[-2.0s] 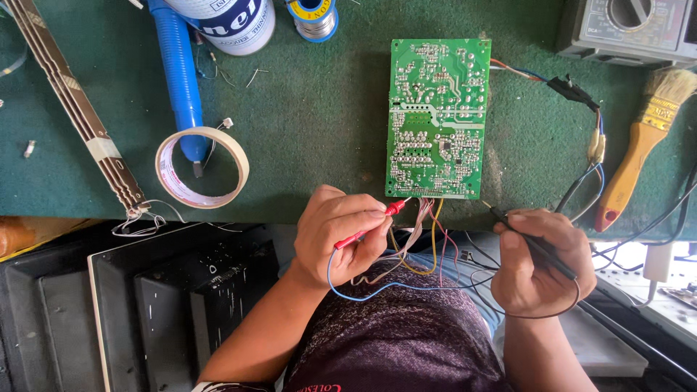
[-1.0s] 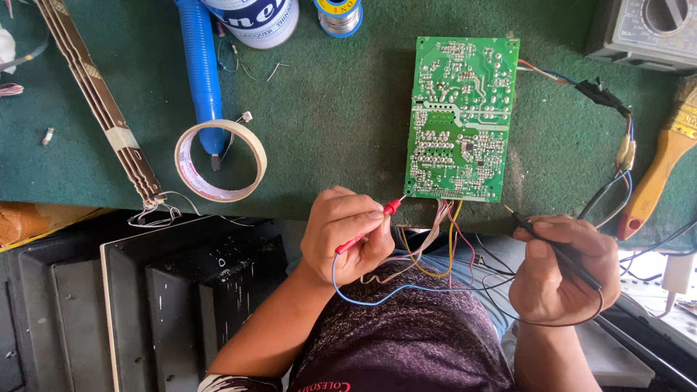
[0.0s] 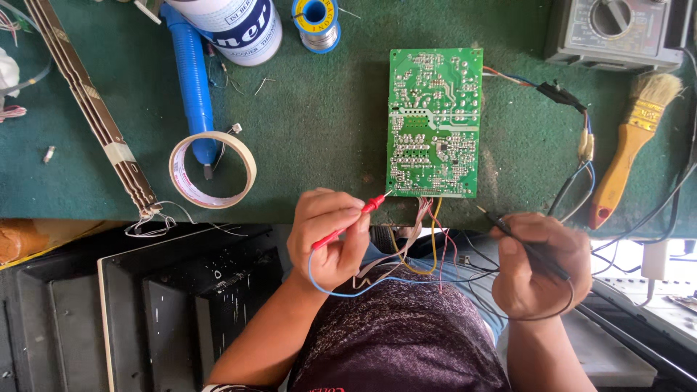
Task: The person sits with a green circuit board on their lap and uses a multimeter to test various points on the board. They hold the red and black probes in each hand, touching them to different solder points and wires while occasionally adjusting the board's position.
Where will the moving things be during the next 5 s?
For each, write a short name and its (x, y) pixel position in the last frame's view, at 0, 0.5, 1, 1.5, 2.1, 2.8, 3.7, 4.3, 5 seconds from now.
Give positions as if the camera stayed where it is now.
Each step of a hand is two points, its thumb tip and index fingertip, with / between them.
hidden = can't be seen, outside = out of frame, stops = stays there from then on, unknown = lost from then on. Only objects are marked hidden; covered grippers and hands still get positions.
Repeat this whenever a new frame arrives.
red multimeter probe: (350, 221) (411, 301) (337, 208) (356, 207) (349, 207) (349, 214) (384, 235) (412, 236) (415, 235)
black multimeter probe: (526, 245) (527, 246) (528, 248) (532, 230) (527, 228) (517, 227) (504, 228) stops
left hand: (362, 218)/(352, 218) (420, 307)/(423, 302) (340, 210)/(340, 204) (368, 206)/(361, 200) (357, 207)/(352, 202) (360, 213)/(355, 209) (397, 239)/(395, 231) (422, 239)/(427, 232) (425, 236)/(434, 229)
right hand: (512, 237)/(527, 233) (442, 305)/(450, 292) (509, 240)/(518, 232) (510, 221)/(518, 216) (505, 213)/(507, 212) (496, 217)/(500, 215) (478, 209)/(480, 215) (485, 211)/(482, 216) (487, 212)/(482, 216)

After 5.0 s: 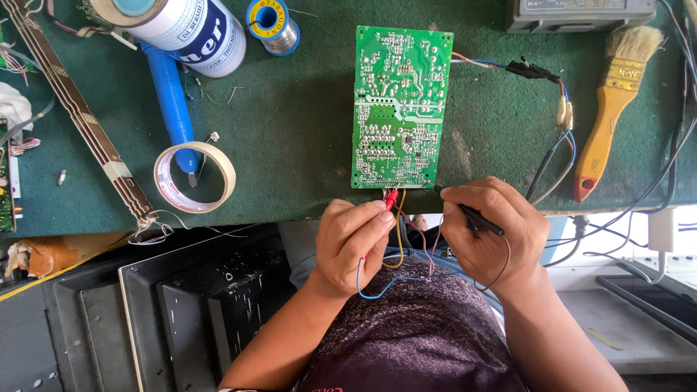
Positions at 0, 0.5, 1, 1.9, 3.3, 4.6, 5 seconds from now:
red multimeter probe: (378, 224) (379, 224) (381, 223) (370, 230) (359, 224) (361, 224) (345, 219)
left hand: (390, 225)/(393, 216) (390, 227)/(393, 215) (390, 230)/(390, 219) (378, 230)/(380, 223) (366, 226)/(361, 221) (367, 227)/(362, 222) (349, 220)/(345, 213)

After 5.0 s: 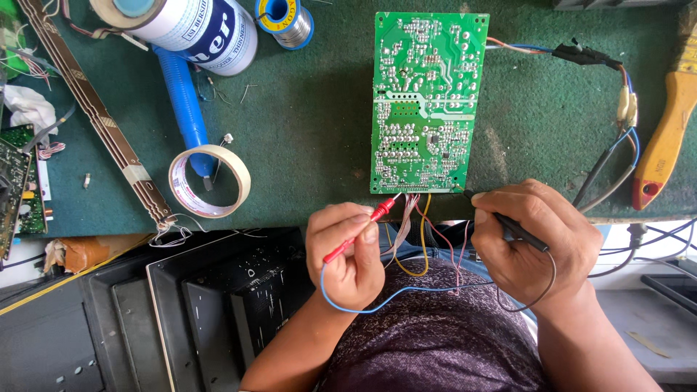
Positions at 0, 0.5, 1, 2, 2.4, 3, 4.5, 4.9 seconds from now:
red multimeter probe: (360, 229) (356, 219) (359, 211) (371, 213) (338, 230) (313, 238) (324, 220) (328, 222)
black multimeter probe: (506, 221) (506, 221) (507, 220) (509, 223) (505, 223) (577, 240) (543, 239) (520, 221)
left hand: (365, 230)/(360, 222) (364, 218)/(360, 210) (367, 210)/(363, 202) (382, 212)/(381, 201) (344, 232)/(333, 223) (319, 242)/(314, 228) (336, 218)/(331, 214) (341, 221)/(338, 214)
right hand: (489, 199)/(477, 205) (489, 199)/(477, 205) (490, 199)/(478, 206) (488, 206)/(483, 208) (485, 207)/(481, 209) (542, 228)/(537, 217) (510, 235)/(515, 215) (481, 208)/(486, 203)

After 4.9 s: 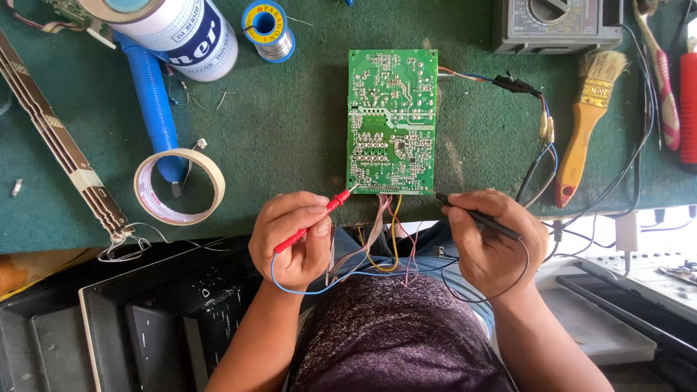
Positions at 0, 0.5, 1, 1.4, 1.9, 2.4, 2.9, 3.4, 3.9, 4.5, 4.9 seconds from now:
red multimeter probe: (313, 221) (315, 220) (314, 219) (324, 226) (323, 220) (330, 217) (342, 229) (350, 228) stops
left hand: (325, 219)/(321, 213) (325, 218)/(323, 213) (327, 220)/(323, 212) (337, 228)/(335, 218) (326, 223)/(330, 217) (334, 216)/(336, 213) (353, 231)/(349, 222) (361, 232)/(358, 223) stops

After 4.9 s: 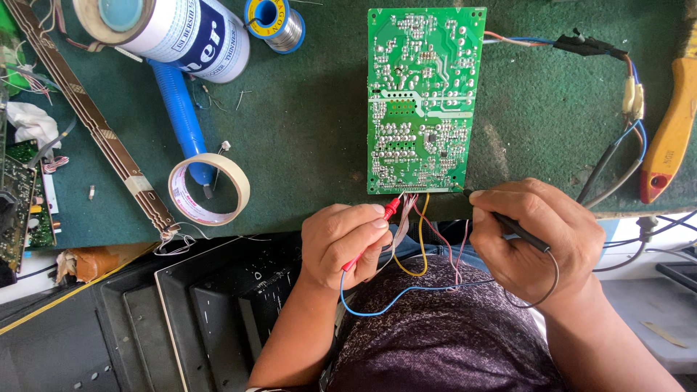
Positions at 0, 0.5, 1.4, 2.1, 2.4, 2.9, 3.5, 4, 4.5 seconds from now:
red multimeter probe: (372, 232) (363, 228) (364, 222) stops
left hand: (385, 236)/(380, 227) (376, 231)/(367, 223) (377, 224)/(369, 215) (379, 223)/(371, 215) (378, 224)/(369, 211) (375, 222)/(368, 210) (376, 221)/(367, 208) (379, 222)/(368, 215) (378, 219)/(371, 213)
right hand: (485, 197)/(476, 202) (487, 196)/(477, 203) (485, 197)/(475, 204) (489, 207)/(487, 211) (489, 208)/(485, 209) (486, 208)/(485, 212) (486, 209)/(483, 213) (481, 214)/(481, 219) (487, 197)/(477, 204)

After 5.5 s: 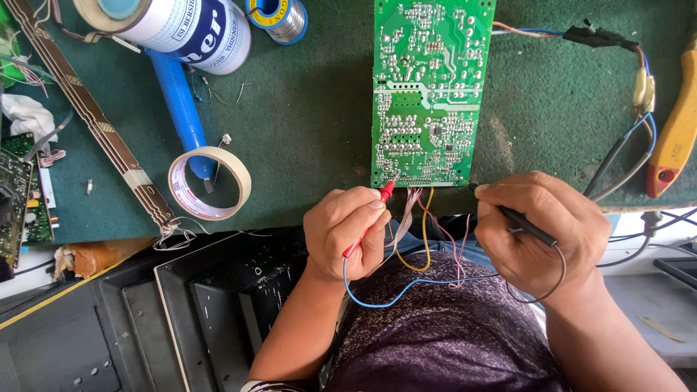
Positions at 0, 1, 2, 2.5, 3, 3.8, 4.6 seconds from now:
red multimeter probe: (370, 218) (371, 218) (370, 219) (372, 234) (385, 233) (388, 232) (391, 229)
left hand: (384, 216)/(376, 209) (381, 216)/(375, 210) (383, 217)/(375, 210) (385, 232)/(377, 230) (399, 233)/(389, 232) (403, 230)/(392, 230) (403, 228)/(400, 226)

